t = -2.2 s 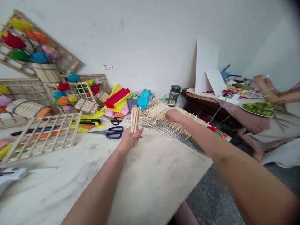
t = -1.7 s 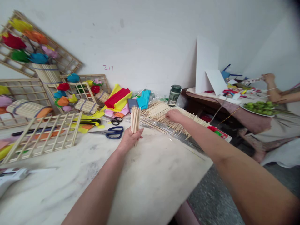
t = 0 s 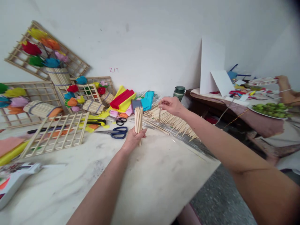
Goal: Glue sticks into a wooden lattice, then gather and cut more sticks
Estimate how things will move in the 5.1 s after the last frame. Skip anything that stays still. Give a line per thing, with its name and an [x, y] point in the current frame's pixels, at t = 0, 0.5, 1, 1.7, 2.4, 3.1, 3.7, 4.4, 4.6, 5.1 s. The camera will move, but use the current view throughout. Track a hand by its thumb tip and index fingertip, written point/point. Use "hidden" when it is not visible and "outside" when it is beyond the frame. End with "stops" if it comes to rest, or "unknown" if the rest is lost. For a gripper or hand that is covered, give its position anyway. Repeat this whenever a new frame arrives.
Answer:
bundle of wooden sticks: [138, 124] [137, 124] [137, 124] [139, 125] [136, 129] [116, 143] [111, 148] [118, 149] [118, 148] [113, 144]
wooden stick: [160, 112] [143, 120] [141, 121] hidden hidden hidden hidden hidden hidden hidden
left hand: [147, 129]/[144, 133] [146, 128]/[144, 132] [146, 128]/[142, 132] [147, 133]/[143, 136] [148, 135]/[143, 131] [130, 155]/[127, 156] [128, 156]/[124, 160] [131, 158]/[125, 160] [129, 158]/[124, 160] [120, 157]/[116, 157]
right hand: [160, 106]/[159, 106] [140, 115]/[142, 115] [141, 114]/[140, 104] [135, 122]/[136, 110] [125, 125]/[133, 131] [97, 143]/[110, 145] [90, 156]/[106, 154] [102, 141]/[110, 146] [103, 138]/[111, 142] [103, 135]/[108, 137]

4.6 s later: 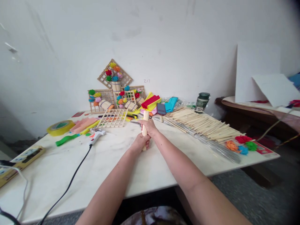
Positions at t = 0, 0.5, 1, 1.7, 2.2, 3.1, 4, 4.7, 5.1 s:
bundle of wooden sticks: [145, 129] [142, 127] [144, 127] [146, 128] [144, 124] [132, 116] [132, 118] [132, 123] [132, 123]
large blue-handled scissors: [136, 123] [136, 123] [136, 123] [136, 123] [136, 123] [136, 123] [147, 122] [151, 119] [151, 119]
left hand: [152, 137]/[148, 138] [145, 136]/[143, 136] [145, 137]/[144, 135] [147, 138]/[146, 136] [145, 136]/[144, 134] [142, 126]/[140, 127] [136, 131]/[134, 131] [135, 129]/[129, 128] [133, 130]/[132, 126]
right hand: [138, 120]/[142, 124] [137, 120]/[140, 122] [139, 119]/[141, 122] [142, 120]/[144, 121] [143, 119]/[144, 121] [136, 121]/[138, 125] [148, 125]/[150, 124] [138, 128]/[135, 124] [139, 128]/[137, 125]

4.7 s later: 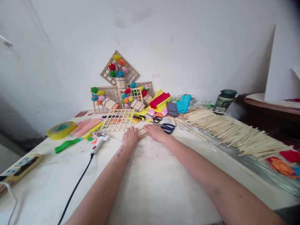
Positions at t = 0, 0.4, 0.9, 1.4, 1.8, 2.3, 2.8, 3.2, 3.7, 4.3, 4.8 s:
bundle of wooden sticks: [142, 133] [142, 133] [145, 133] [150, 133] stops
long wooden stick: hidden hidden hidden hidden [148, 130] [150, 127] [147, 125] [144, 123] [144, 125] stops
short wooden stick: hidden hidden hidden hidden hidden hidden [171, 116] [155, 115] [148, 135] [145, 133] [145, 135]
left hand: [143, 135]/[136, 132] [141, 135]/[139, 130] [140, 136]/[140, 129] [141, 133]/[141, 133] [146, 134]/[145, 139] [146, 132]/[146, 136] [144, 131]/[144, 134] [143, 128]/[143, 131] [146, 129]/[144, 131] [147, 132]/[147, 133] [148, 134]/[148, 136]
right hand: [146, 133]/[143, 127] [147, 133]/[145, 128] [149, 131]/[148, 132] [151, 128]/[151, 128] [171, 120]/[173, 119] [173, 123]/[174, 121] [175, 120]/[174, 119] [161, 110]/[162, 114] [149, 127]/[150, 127] [145, 129]/[142, 125] [144, 132]/[144, 132]

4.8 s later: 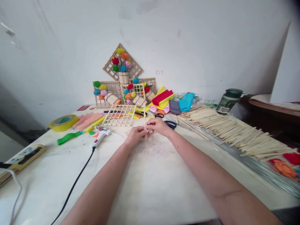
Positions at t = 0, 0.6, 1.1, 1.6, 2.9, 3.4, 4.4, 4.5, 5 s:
large blue-handled scissors: [170, 124] [170, 124] [170, 124] [170, 124] [170, 124] [170, 124] [167, 124] [167, 123] [158, 119]
long wooden stick: [145, 121] [147, 121] [147, 121] [147, 123] [150, 121] [148, 120] [143, 119] [143, 119] [139, 117]
left hand: [150, 130]/[150, 132] [151, 131]/[150, 134] [150, 131]/[150, 134] [150, 132]/[150, 134] [150, 125]/[149, 130] [147, 125]/[148, 128] [143, 124]/[144, 127] [143, 123]/[143, 126] [140, 122]/[141, 125]
right hand: [146, 128]/[146, 128] [147, 127]/[148, 128] [145, 125]/[148, 128] [147, 124]/[146, 127] [147, 121]/[148, 125] [160, 120]/[160, 119] [168, 125]/[165, 119] [168, 124]/[166, 118] [160, 123]/[160, 123]

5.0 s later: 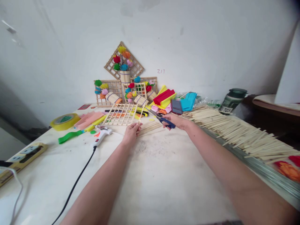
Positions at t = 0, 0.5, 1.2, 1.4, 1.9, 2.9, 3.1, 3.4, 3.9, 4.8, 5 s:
large blue-handled scissors: [162, 119] [160, 123] [157, 124] [158, 125] [158, 128] [159, 129] [159, 129] [159, 129] [159, 130] stops
long wooden stick: [141, 117] [141, 117] [140, 117] [140, 116] [145, 116] [150, 117] [150, 117] [151, 117] [151, 118] [149, 119] [149, 120]
left hand: [142, 122]/[142, 125] [142, 122]/[143, 125] [141, 122]/[141, 124] [140, 122]/[142, 124] [143, 123]/[145, 125] [147, 126]/[149, 126] [147, 125]/[149, 127] [148, 125]/[148, 127] stops
right hand: [162, 123]/[162, 123] [164, 129]/[155, 124] [160, 121]/[154, 125] [160, 122]/[154, 126] [161, 131]/[159, 131] [160, 133]/[157, 132] [160, 133]/[157, 131] [159, 133]/[158, 132] [159, 136]/[156, 132] [159, 139]/[157, 136] [159, 138]/[157, 136]

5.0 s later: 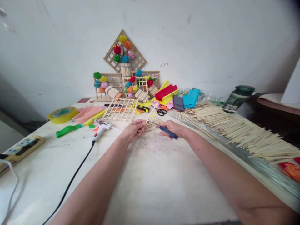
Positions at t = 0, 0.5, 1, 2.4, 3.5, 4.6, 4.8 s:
large blue-handled scissors: [162, 128] [161, 128] [161, 126] [159, 133] stops
long wooden stick: [150, 116] [149, 116] [150, 116] [141, 129] stops
left hand: [147, 123]/[146, 124] [148, 121]/[149, 123] [150, 123]/[149, 125] [139, 107]/[139, 110] [148, 111]/[145, 114] [149, 111]/[148, 113] [150, 111]/[148, 114]
right hand: [159, 135]/[157, 133] [158, 134]/[158, 133] [158, 133]/[157, 130] [162, 141]/[162, 140] stops

